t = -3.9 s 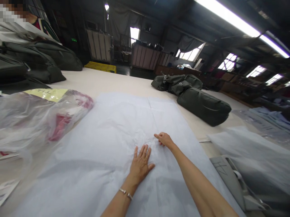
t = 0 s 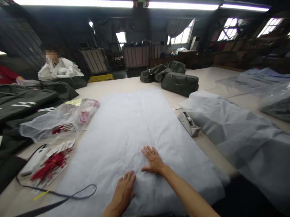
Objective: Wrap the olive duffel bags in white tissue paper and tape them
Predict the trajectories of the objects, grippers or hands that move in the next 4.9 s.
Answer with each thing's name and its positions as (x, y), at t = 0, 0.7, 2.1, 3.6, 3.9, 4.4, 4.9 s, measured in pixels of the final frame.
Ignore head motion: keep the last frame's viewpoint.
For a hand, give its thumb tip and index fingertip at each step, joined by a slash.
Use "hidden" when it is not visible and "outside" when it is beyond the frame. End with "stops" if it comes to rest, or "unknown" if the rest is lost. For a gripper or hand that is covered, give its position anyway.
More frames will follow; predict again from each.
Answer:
left hand: (129, 196)/(136, 177) (135, 192)/(138, 186) (139, 207)/(139, 185) (135, 204)/(140, 182) (132, 202)/(138, 182) (132, 201)/(139, 182) (139, 205)/(140, 184)
right hand: (143, 170)/(143, 151) (202, 131)/(201, 130) (201, 138)/(205, 142) unknown

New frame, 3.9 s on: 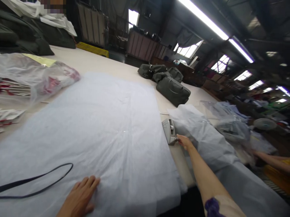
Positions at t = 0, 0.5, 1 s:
left hand: (81, 207)/(98, 182) (82, 206)/(98, 182) (90, 212)/(98, 186)
right hand: (178, 134)/(178, 136) (180, 137)/(179, 139) (173, 148)/(174, 152)

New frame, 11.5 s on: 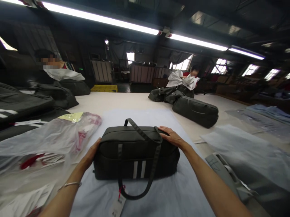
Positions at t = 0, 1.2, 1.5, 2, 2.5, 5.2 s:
olive duffel bag with white stripes: (136, 154) (140, 181) (141, 182) (142, 178) outside (123, 215)
left hand: (99, 139)/(103, 139) (92, 168)/(101, 160) (78, 193)/(83, 179) outside outside (144, 197)/(147, 187)
right hand: (160, 134)/(158, 128) (171, 154)/(168, 145) (170, 152)/(167, 144) (167, 150)/(165, 143) outside/(135, 182) (158, 198)/(147, 168)

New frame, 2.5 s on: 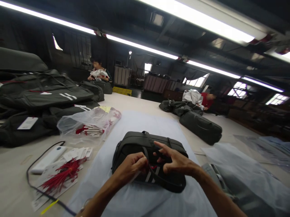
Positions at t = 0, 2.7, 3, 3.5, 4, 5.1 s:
left hand: (148, 157)/(147, 167) (159, 151)/(161, 147) (158, 156)/(155, 157) unknown
right hand: (163, 170)/(155, 143) (167, 148)/(161, 141) (169, 116)/(164, 116) (154, 139)/(155, 140) (154, 143)/(156, 143) (160, 123)/(159, 124)

